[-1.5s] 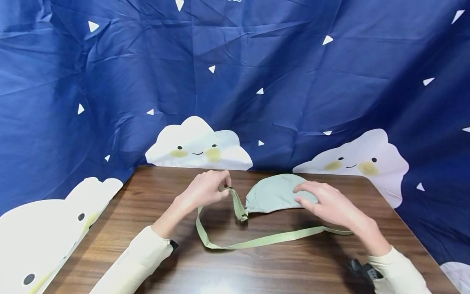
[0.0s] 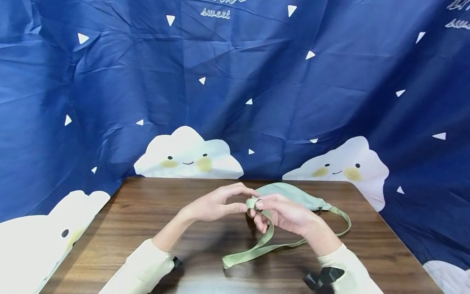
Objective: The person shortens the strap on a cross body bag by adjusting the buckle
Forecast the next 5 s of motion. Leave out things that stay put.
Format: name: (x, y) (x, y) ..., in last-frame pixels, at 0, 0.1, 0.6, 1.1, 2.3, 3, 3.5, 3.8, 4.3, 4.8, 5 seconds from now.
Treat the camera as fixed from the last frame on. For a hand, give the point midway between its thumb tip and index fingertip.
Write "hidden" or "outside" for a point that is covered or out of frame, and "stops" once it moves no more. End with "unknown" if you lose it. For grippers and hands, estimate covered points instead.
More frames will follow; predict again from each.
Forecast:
light green crossbody bag: (286, 193) (282, 191) (270, 213) (263, 212) (262, 215) (264, 214) (265, 212) (264, 214) (266, 218) (271, 214) (273, 212)
left hand: (259, 202) (256, 205) (259, 198) (260, 195) (258, 197) (256, 192) (254, 192) (256, 194) (261, 203) stops
right hand: (262, 211) (265, 208) (268, 200) (269, 200) (264, 200) (267, 197) (268, 196) (265, 196) (264, 202) (279, 190) (284, 187)

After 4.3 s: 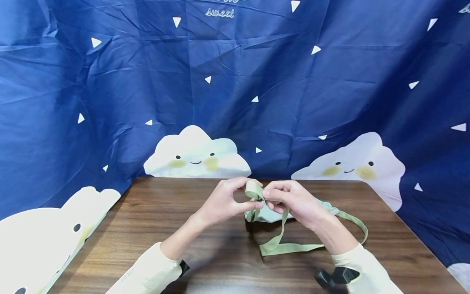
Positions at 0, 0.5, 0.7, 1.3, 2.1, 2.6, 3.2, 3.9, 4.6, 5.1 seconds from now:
light green crossbody bag: (272, 214) (277, 210) (279, 208) (282, 203) (274, 213) stops
right hand: (270, 198) (284, 184) (290, 181) (293, 179) (274, 195) stops

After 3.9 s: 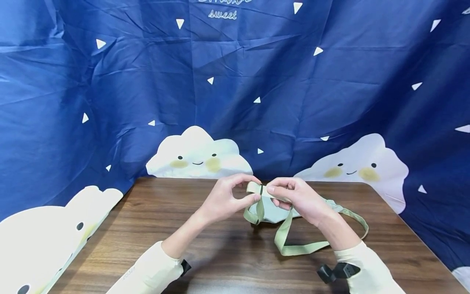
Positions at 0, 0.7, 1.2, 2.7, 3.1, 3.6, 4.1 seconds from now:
light green crossbody bag: (275, 212) (276, 214) (277, 214) (283, 210) (279, 196) (262, 202) (264, 206)
left hand: (265, 190) (266, 194) (269, 193) (276, 217) (245, 195) (243, 198) (263, 191)
right hand: (274, 193) (273, 196) (274, 193) (294, 181) (296, 178) (271, 192) (268, 193)

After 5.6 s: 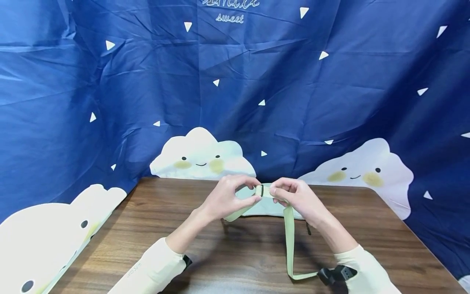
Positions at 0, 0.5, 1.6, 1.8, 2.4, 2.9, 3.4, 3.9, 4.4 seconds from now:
left hand: (265, 193) (266, 193) (266, 196) (265, 194) (266, 197) (269, 198) (267, 196) (260, 194) (254, 194)
right hand: (275, 192) (274, 194) (273, 196) (275, 196) (275, 197) (272, 200) (282, 190) (294, 182) (300, 178)

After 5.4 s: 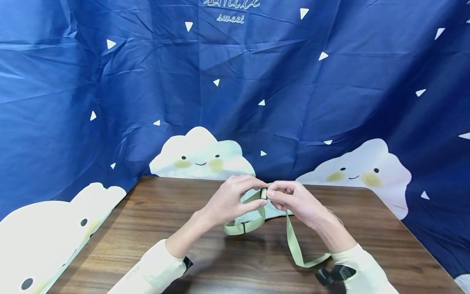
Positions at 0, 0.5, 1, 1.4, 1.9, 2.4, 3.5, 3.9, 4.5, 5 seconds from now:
light green crossbody bag: (272, 211) (272, 209) (270, 209) (271, 211) (271, 209) (271, 210) (273, 211) (274, 212) (279, 207) (283, 205)
left hand: (272, 196) (270, 197) (269, 194) (269, 196) (268, 195) (269, 195) (271, 198) (273, 197) (273, 200) (275, 210)
right hand: (274, 197) (279, 200) (277, 198) (275, 199) (277, 198) (274, 198) (275, 200) (274, 199) (290, 183) (303, 176)

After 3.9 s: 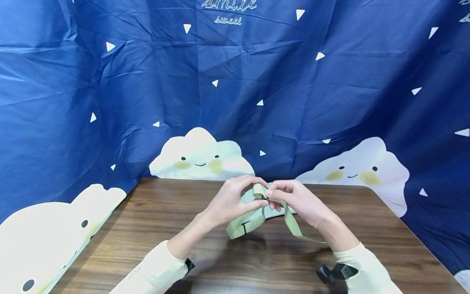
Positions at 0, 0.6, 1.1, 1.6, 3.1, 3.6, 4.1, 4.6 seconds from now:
light green crossbody bag: (272, 211) (278, 206) (282, 203) (288, 203) (266, 196) stops
left hand: (272, 196) (271, 198) (274, 209) (264, 228) (271, 198) stops
right hand: (273, 198) (288, 182) (301, 174) (332, 163) (279, 200) (280, 203) (278, 202) (281, 199)

